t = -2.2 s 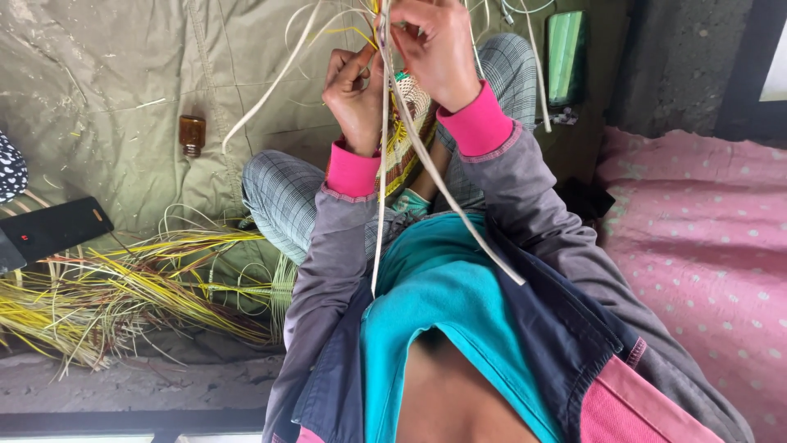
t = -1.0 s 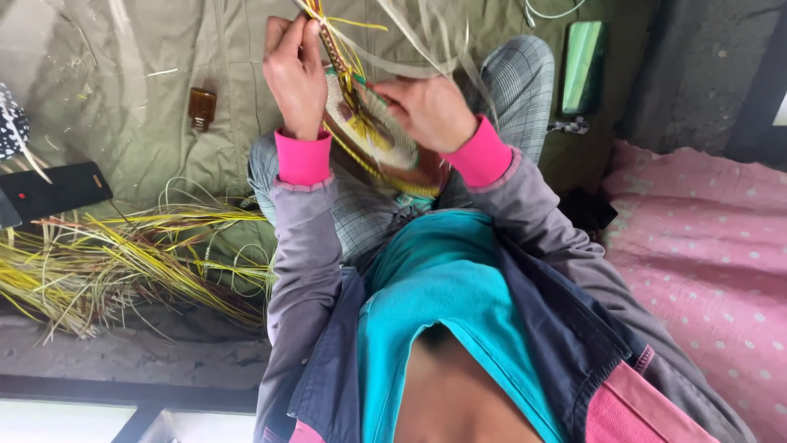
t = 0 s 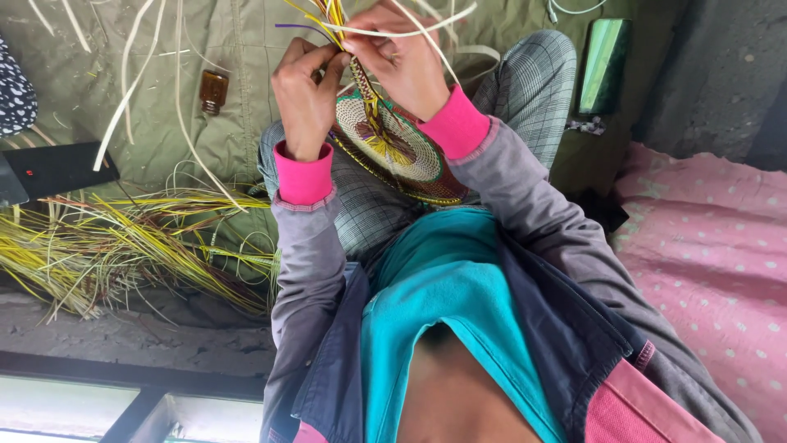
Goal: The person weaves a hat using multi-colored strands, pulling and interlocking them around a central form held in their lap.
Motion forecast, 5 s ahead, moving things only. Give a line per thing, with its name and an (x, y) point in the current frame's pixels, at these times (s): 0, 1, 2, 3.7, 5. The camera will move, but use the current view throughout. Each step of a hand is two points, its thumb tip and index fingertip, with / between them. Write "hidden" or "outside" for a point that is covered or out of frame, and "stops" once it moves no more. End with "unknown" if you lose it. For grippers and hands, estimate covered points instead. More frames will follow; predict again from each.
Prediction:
round woven piece with multi-colored strands: (386, 140) (381, 144) (375, 151) (389, 121) (404, 134)
left hand: (344, 55)/(343, 55) (329, 78)/(324, 81) (297, 99)/(296, 98) outside (415, 21)/(408, 15)
right hand: (345, 43)/(344, 41) (353, 86)/(335, 86) (320, 109)/(316, 106) (383, 25)/(391, 26) (405, 86)/(389, 86)

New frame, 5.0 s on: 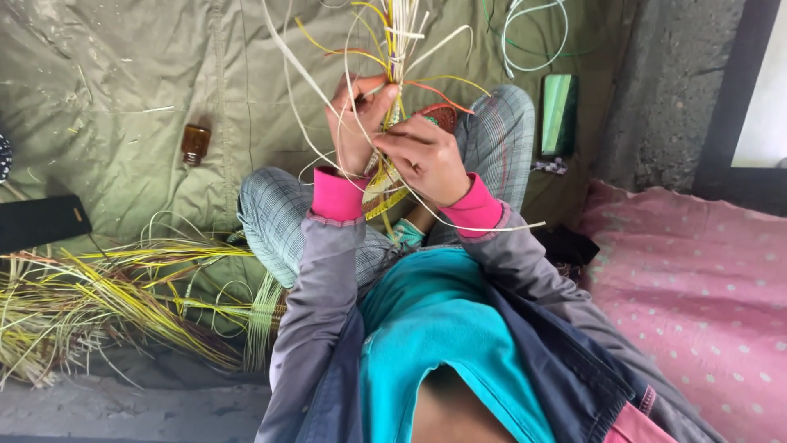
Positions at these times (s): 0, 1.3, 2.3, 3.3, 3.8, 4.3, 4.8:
round woven piece with multi-colored strands: (387, 182) (394, 163) (379, 157) (376, 167) (372, 162) (357, 155) (342, 181)
left hand: (393, 88)/(387, 83) (380, 92)/(374, 92) (376, 90)/(359, 86) (381, 90)/(357, 93) (364, 89)/(339, 96) (303, 79)/(296, 82) (288, 77)/(294, 79)
right hand: (387, 141)/(373, 142) (397, 91)/(403, 84) (388, 110)/(377, 104) (393, 113)/(387, 109) (393, 94)/(393, 77) (423, 137)/(413, 112) (367, 211)/(358, 182)

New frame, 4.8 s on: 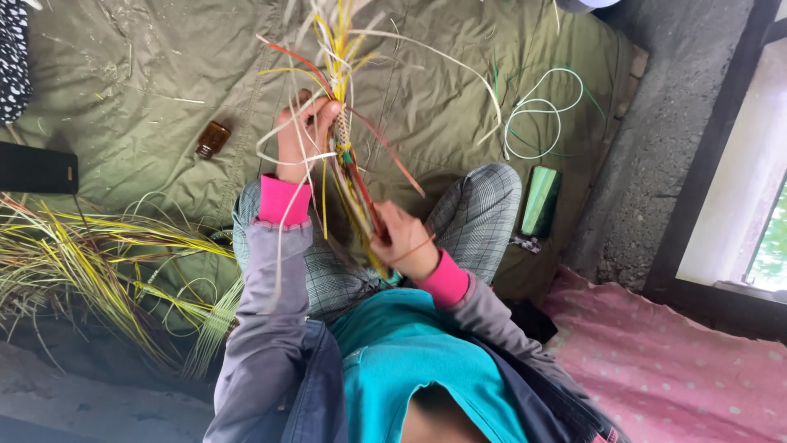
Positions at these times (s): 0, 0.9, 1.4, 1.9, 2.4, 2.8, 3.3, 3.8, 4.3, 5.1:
round woven piece with multi-colored strands: (357, 203) (390, 208) (389, 220) (394, 217) (388, 213) (389, 216) (388, 229) (400, 206) (399, 213) (410, 218)
left hand: (340, 103)/(343, 106) (409, 131)/(407, 121) (398, 133)/(401, 141) (405, 139)/(402, 147) (389, 133)/(386, 148) (389, 135)/(383, 147) (387, 138)/(376, 149) (419, 130)/(414, 139) (422, 142)/(411, 147) (420, 142)/(416, 135)
right hand: (370, 237)/(369, 208) (398, 122)/(410, 109) (388, 174)/(389, 170) (411, 142)/(410, 137) (445, 127)/(466, 125) (404, 161)/(404, 155) (391, 177)/(386, 177) (431, 145)/(426, 153) (410, 157)/(428, 141) (418, 156)/(433, 138)

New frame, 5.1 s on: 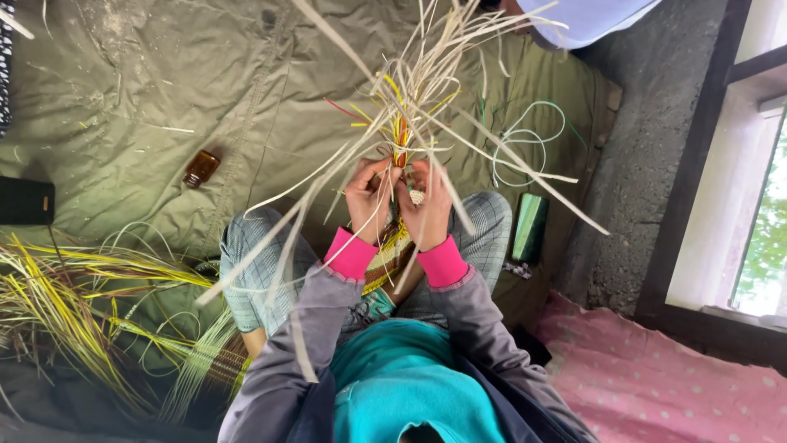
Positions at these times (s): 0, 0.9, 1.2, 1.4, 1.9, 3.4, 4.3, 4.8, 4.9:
round woven piece with multi-colored strands: (391, 240) (393, 234) (391, 233) (390, 236) (391, 209) (357, 245) (352, 235) (359, 235) (359, 235)
left hand: (400, 168)/(396, 162) (393, 166)/(386, 162) (391, 166)/(385, 167) (384, 168)/(376, 173) (402, 155)/(390, 159) (337, 164)/(338, 163) (341, 166)/(340, 158) (338, 166)/(341, 165) (339, 168)/(343, 166)
right hand: (398, 181)/(412, 164) (403, 162)/(395, 151) (407, 170)/(397, 166) (400, 191)/(392, 189) (409, 175)/(406, 172) (375, 188)/(360, 177) (352, 182)/(348, 164) (389, 253)/(360, 262) (357, 187)/(344, 188)

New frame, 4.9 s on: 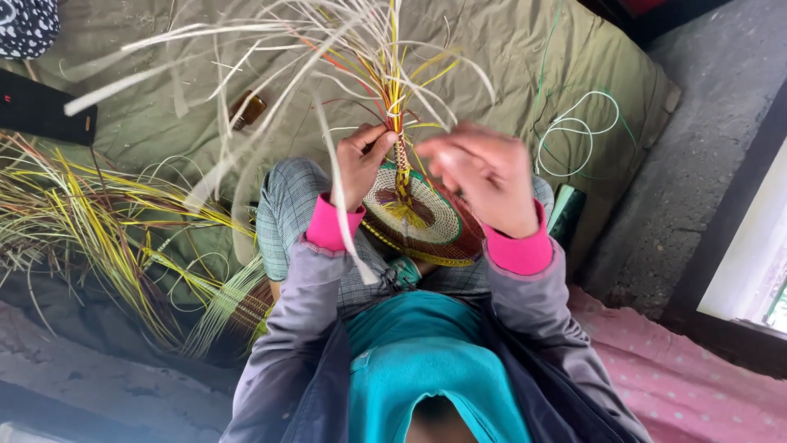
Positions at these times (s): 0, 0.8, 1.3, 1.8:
round woven piece with multi-colored strands: (403, 207) (414, 212) (414, 212) (385, 216)
left hand: (394, 134)/(398, 132) (399, 157)/(395, 159) (388, 157)/(388, 168) (364, 160)/(356, 161)
right hand: (439, 154)/(422, 153) (391, 128)/(382, 128) (394, 151)/(384, 136) (365, 179)/(359, 180)

